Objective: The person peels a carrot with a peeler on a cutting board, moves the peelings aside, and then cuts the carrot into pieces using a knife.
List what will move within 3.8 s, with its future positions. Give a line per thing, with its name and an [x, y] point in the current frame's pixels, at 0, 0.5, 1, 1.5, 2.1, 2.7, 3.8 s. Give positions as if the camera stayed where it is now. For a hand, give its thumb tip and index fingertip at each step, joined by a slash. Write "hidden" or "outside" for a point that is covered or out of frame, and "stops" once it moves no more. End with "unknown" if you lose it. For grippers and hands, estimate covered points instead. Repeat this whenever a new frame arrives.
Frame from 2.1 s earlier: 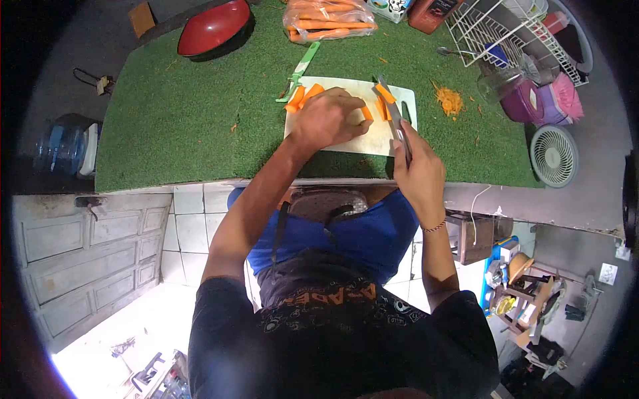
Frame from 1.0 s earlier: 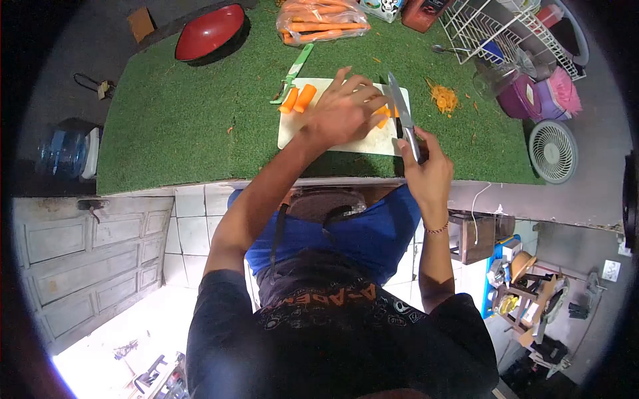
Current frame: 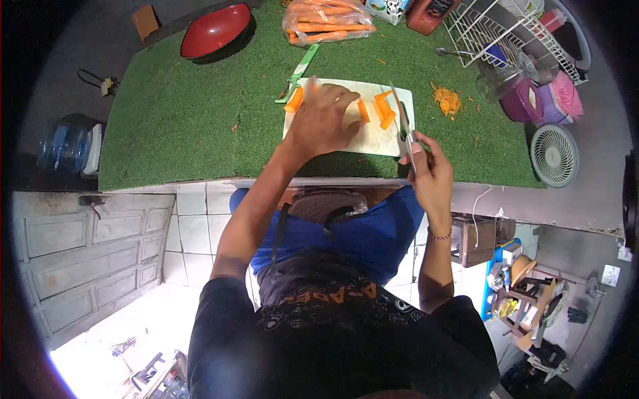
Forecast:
kitchen knife: [405, 125] [379, 124] [384, 124] [389, 124] [394, 133] [383, 134] [378, 129]
left hand: [353, 123]/[356, 99] [366, 124]/[358, 104] [353, 120]/[356, 103] [359, 94]/[351, 93] [440, 66]/[448, 56] [368, 130]/[357, 108] [369, 132]/[358, 112]
right hand: [410, 149]/[409, 139] [385, 150]/[388, 142] [388, 151]/[393, 143] [394, 153]/[397, 144] [393, 155]/[397, 145] [388, 155]/[393, 146] [388, 157]/[391, 146]

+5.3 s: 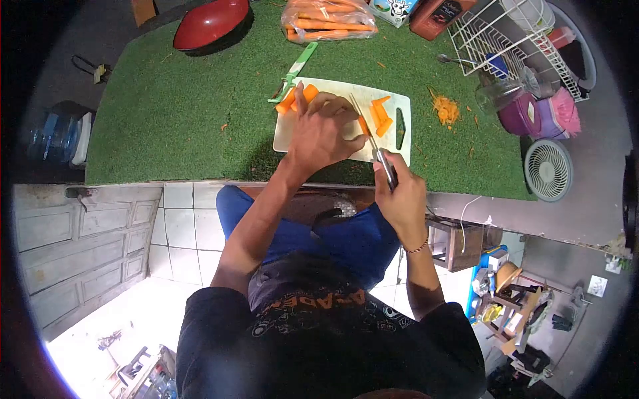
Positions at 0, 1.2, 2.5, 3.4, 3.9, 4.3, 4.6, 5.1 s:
kitchen knife: [370, 138] [370, 138] [372, 138] [367, 130] [370, 139] [371, 148] [377, 154] [381, 138]
right hand: [377, 165]/[384, 155] [376, 168]/[382, 158] [375, 170]/[385, 155] [370, 156]/[378, 151] [372, 168]/[380, 161] [371, 177]/[379, 172] [379, 184]/[388, 176] [385, 165]/[391, 160]

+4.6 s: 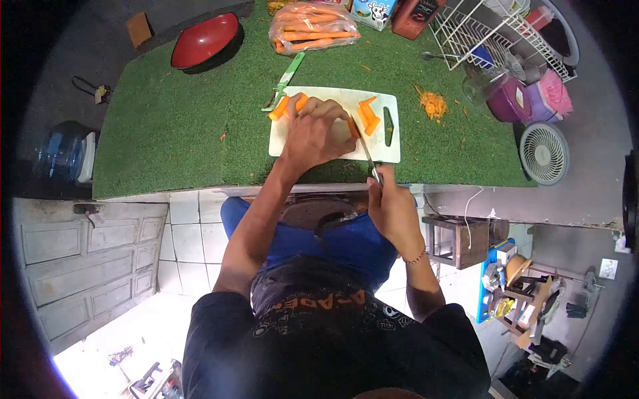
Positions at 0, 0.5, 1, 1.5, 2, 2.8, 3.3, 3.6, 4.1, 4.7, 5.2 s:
kitchen knife: [366, 152] [370, 136] [364, 139] [363, 140] [358, 141] [352, 140] [353, 149] stops
short carrot piece: [353, 129] [350, 128] [349, 136] stops
left hand: [349, 143]/[345, 123] [350, 144]/[344, 123] [351, 142]/[341, 125] [344, 147]/[343, 132] [340, 145]/[340, 133] [340, 150]/[338, 134] [339, 149]/[341, 135] [339, 151]/[340, 135] [339, 150]/[340, 127] [339, 145]/[339, 131] [338, 146]/[340, 137]
right hand: [371, 180]/[379, 171] [376, 162]/[381, 157] [371, 163]/[376, 157] [370, 162]/[375, 157] [362, 163]/[372, 155] [354, 166]/[365, 160] [358, 180]/[362, 168] [357, 179]/[361, 163] stops

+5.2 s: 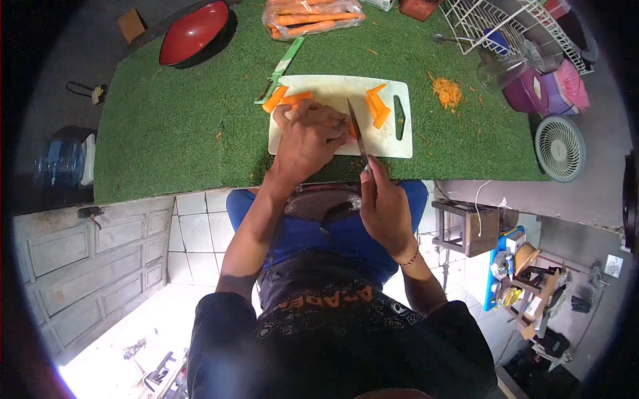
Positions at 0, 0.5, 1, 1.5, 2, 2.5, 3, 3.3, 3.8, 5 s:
left hand: [344, 140]/[346, 129] [342, 147]/[345, 139] [345, 144]/[346, 132] [347, 145]/[346, 124] [349, 141]/[345, 125] [346, 127]/[338, 118] [340, 141]/[340, 121] [345, 141]/[342, 126] [339, 135]/[336, 128] [340, 145]/[341, 122]
right hand: [364, 176]/[367, 158] [357, 169]/[361, 150] [367, 182]/[369, 160] [373, 165]/[375, 139] [371, 169]/[373, 149] [369, 171]/[372, 148] [362, 170]/[363, 150] [366, 171]/[368, 147] [371, 165]/[371, 147] [364, 172]/[364, 148]

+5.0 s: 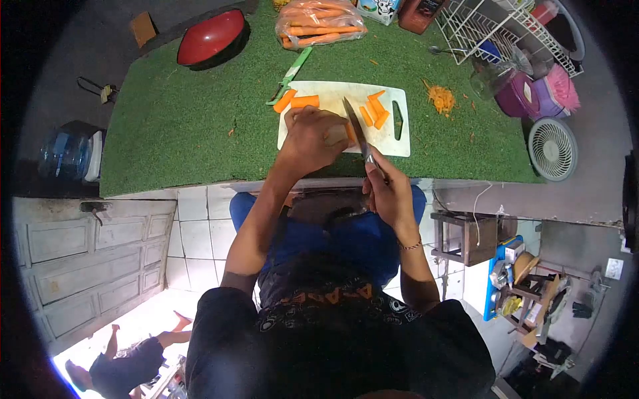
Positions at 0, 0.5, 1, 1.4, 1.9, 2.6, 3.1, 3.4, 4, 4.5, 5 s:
left hand: [343, 145]/[345, 123] [344, 141]/[343, 129] [345, 142]/[343, 127] [343, 143]/[339, 123] [342, 143]/[340, 121] [346, 142]/[340, 126] [338, 141]/[338, 121] [338, 145]/[341, 122] [340, 145]/[343, 127] [341, 145]/[343, 128] [332, 131]/[352, 118]

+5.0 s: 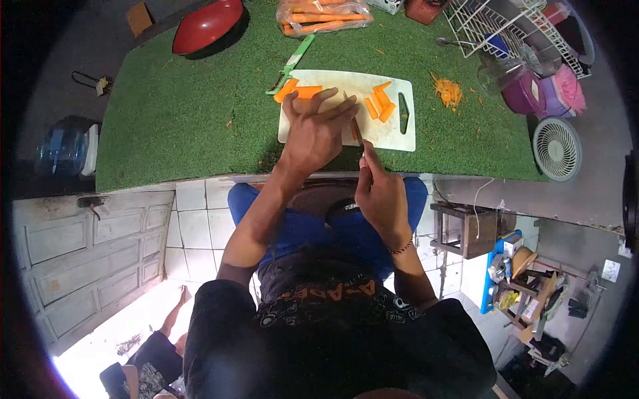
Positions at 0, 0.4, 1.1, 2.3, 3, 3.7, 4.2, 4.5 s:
kitchen knife: [358, 133] [353, 131] [370, 133] [400, 131] [419, 131] [407, 127] [386, 159] [389, 154]
left hand: [336, 123]/[356, 109] [337, 129]/[350, 106] [344, 133]/[350, 121] [391, 109]/[386, 98] [353, 125]/[365, 119] [361, 111]/[356, 107] [343, 95]/[339, 85] [343, 101]/[336, 94]
right hand: [363, 164]/[364, 144] [357, 163]/[359, 138] [371, 158]/[379, 137] [406, 146]/[409, 131] [420, 150]/[424, 134] [409, 152]/[413, 136] [397, 179]/[395, 173] [399, 173]/[400, 164]

